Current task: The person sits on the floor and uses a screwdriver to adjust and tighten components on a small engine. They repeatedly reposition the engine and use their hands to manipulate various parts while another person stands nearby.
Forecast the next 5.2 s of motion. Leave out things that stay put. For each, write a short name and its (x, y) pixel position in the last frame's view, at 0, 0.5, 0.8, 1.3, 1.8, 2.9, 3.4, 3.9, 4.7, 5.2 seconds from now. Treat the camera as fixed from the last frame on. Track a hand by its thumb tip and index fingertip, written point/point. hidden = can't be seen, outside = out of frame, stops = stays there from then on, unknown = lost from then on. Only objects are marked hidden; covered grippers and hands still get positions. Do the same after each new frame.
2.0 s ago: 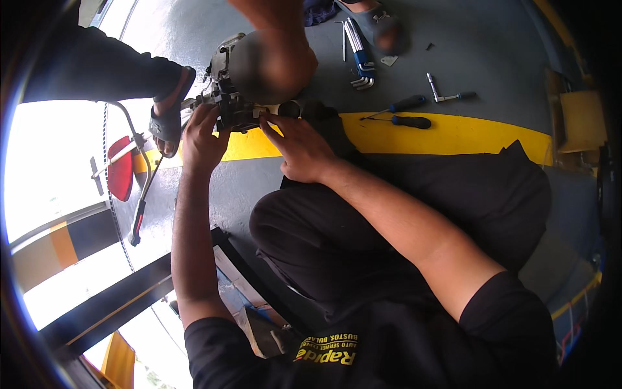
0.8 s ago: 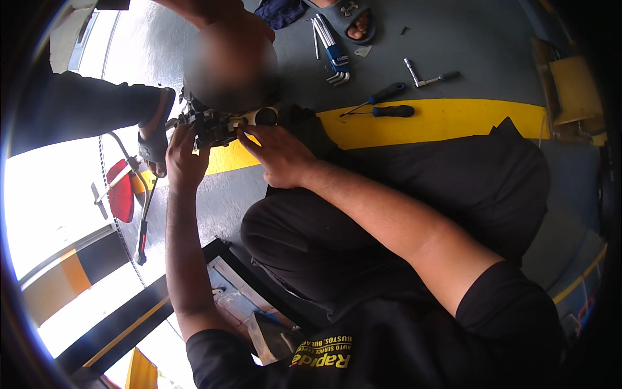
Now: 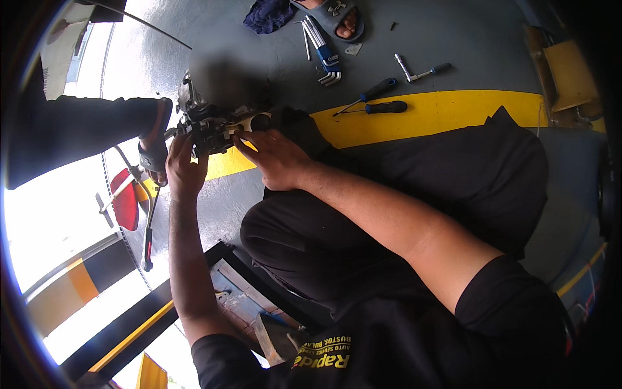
right hand: (265, 167)/(236, 139) (263, 169)/(236, 140) (265, 167)/(237, 140) (267, 164)/(237, 139) (270, 168)/(240, 146) (267, 170)/(233, 146) (266, 169)/(232, 144) (267, 169)/(234, 143) (266, 169)/(230, 147) (268, 174)/(234, 151)

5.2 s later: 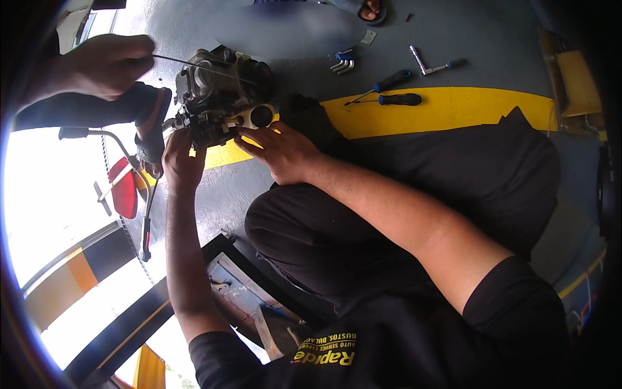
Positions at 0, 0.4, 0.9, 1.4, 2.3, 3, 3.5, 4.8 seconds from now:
left hand: (200, 138)/(194, 126) (204, 142)/(196, 127) (211, 135)/(206, 128) (210, 135)/(202, 126) (203, 139)/(199, 124) (203, 137)/(198, 125) (203, 137)/(197, 125) (213, 148)/(199, 127)
right hand: (274, 164)/(239, 139) (277, 157)/(245, 125) (271, 150)/(244, 121) (258, 148)/(242, 121) (235, 133)/(237, 122) stops

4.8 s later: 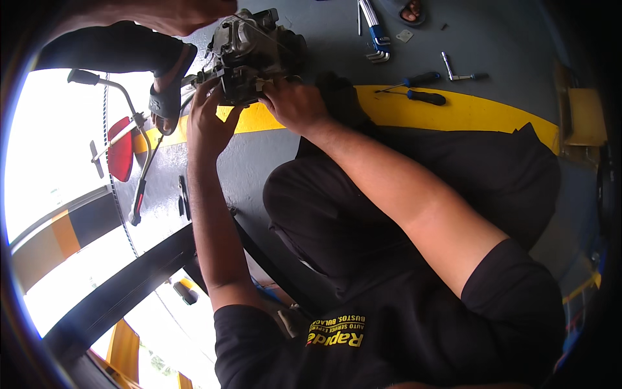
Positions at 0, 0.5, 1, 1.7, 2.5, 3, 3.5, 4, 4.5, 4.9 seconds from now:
large blue and black screwdriver: (408, 83) (408, 83) (408, 83) (408, 83) (408, 83) (408, 83) (401, 70) (268, 69) stops
small brush cutter engine: (248, 56) (247, 64) (247, 63) (244, 59) (241, 58) (246, 59) (237, 64) (243, 65) stops
left hand: (239, 106)/(229, 81) (229, 98)/(228, 78) (228, 95)/(227, 78) (248, 111)/(206, 100) (270, 83)/(215, 88) (253, 82)/(216, 88) (247, 90)/(211, 90) (241, 85)/(224, 81) stops
right hand: (264, 98)/(267, 85) (265, 95)/(269, 86) (264, 95)/(267, 86) (274, 89)/(270, 76) (361, 68)/(359, 46) (439, 64)/(426, 58) (420, 75)/(413, 65) (293, 72)/(274, 57) (294, 69)/(271, 59) (296, 68)/(272, 58)

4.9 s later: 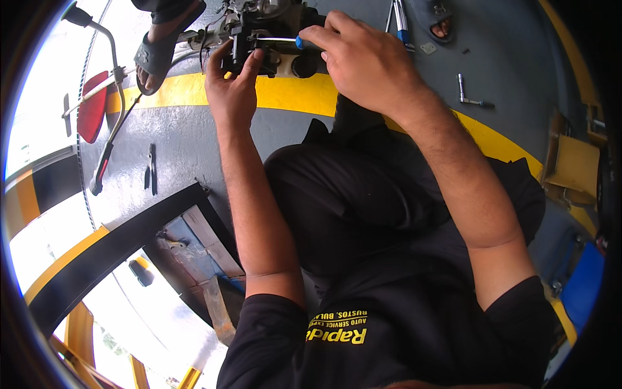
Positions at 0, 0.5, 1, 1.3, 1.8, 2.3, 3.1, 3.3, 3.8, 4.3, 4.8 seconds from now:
large blue and black screwdriver: (299, 42) (296, 21) (312, 13) (311, 9) (302, 39) (304, 46) (305, 45) (303, 41) (301, 44) (295, 27) (300, 24)
small brush cutter engine: (264, 33) (259, 25) (248, 25) (248, 27) (257, 32) (263, 31) (261, 32) (261, 32) (262, 32) (257, 32) (247, 28)
left hand: (261, 52)/(234, 46) (276, 52)/(238, 53) (280, 50)/(238, 49) (279, 51)/(238, 49) (259, 57)/(235, 55) (250, 58)/(227, 54) (250, 59)/(226, 56) (252, 58)/(226, 56) (253, 59)/(226, 56) (260, 58)/(235, 56) (271, 55)/(236, 51)
right hand: (331, 51)/(309, 32) (332, 14)/(298, 12) (339, 14)/(315, 1) (338, 15)/(319, 1) (333, 49)/(313, 33) (331, 58)/(314, 40) (332, 59)/(315, 40) (332, 55)/(313, 37) (332, 56)/(311, 39) (331, 32)/(303, 17) (320, 24)/(302, 12)

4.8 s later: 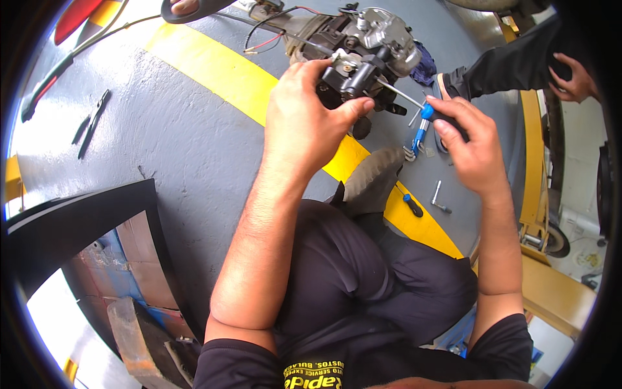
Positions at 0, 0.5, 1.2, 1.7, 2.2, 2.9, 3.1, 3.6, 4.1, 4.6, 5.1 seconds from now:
large blue and black screwdriver: (427, 112) (433, 113) (429, 112) (441, 142) (411, 182) (416, 193) stops
small brush cutter engine: (364, 58) (361, 57) (362, 58) (361, 66) (345, 53) (341, 47) (348, 58) (346, 61) (350, 62) (343, 50) (347, 53)
left hand: (366, 106)/(325, 65) (372, 107)/(329, 67) (369, 106)/(327, 67) (355, 100)/(316, 65) (317, 68)/(277, 48) (335, 77)/(288, 45) (343, 84)/(302, 53) (332, 73)/(290, 47) (320, 50)/(280, 41) (284, 55)/(272, 25) (310, 47)/(267, 43)
right hand: (437, 124)/(431, 101) (437, 130)/(437, 108) (430, 118)/(428, 110) (447, 158)/(447, 149) (420, 192)/(421, 179) (400, 202)/(400, 183) (350, 179)/(351, 150) (327, 148)/(348, 114) (318, 147)/(335, 114) (315, 148)/(335, 112) (310, 151)/(331, 112)

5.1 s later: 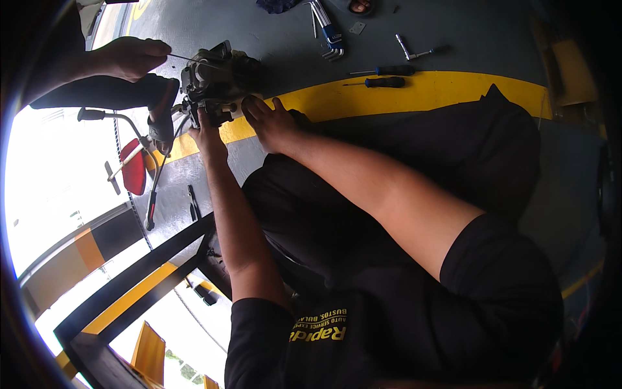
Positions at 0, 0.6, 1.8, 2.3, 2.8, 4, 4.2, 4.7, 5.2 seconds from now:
small brush cutter engine: (216, 83) (214, 83) (212, 90) (214, 86) (210, 89) (209, 91) (207, 98) (208, 98) (210, 93)
left hand: (199, 109)/(199, 118) (208, 104)/(202, 117) (221, 95)/(211, 110) (218, 94)/(210, 109) (224, 103)/(209, 116) (230, 112)/(209, 116) (232, 111)/(211, 116) (225, 110)/(205, 114) (230, 112)/(207, 120)
right hand: (262, 131)/(245, 108) (273, 127)/(251, 104) (284, 123)/(257, 98) (282, 122)/(255, 97) (279, 130)/(255, 105) (220, 105)/(231, 99) (212, 107)/(226, 110) (210, 108)/(224, 101) (223, 111)/(233, 111)

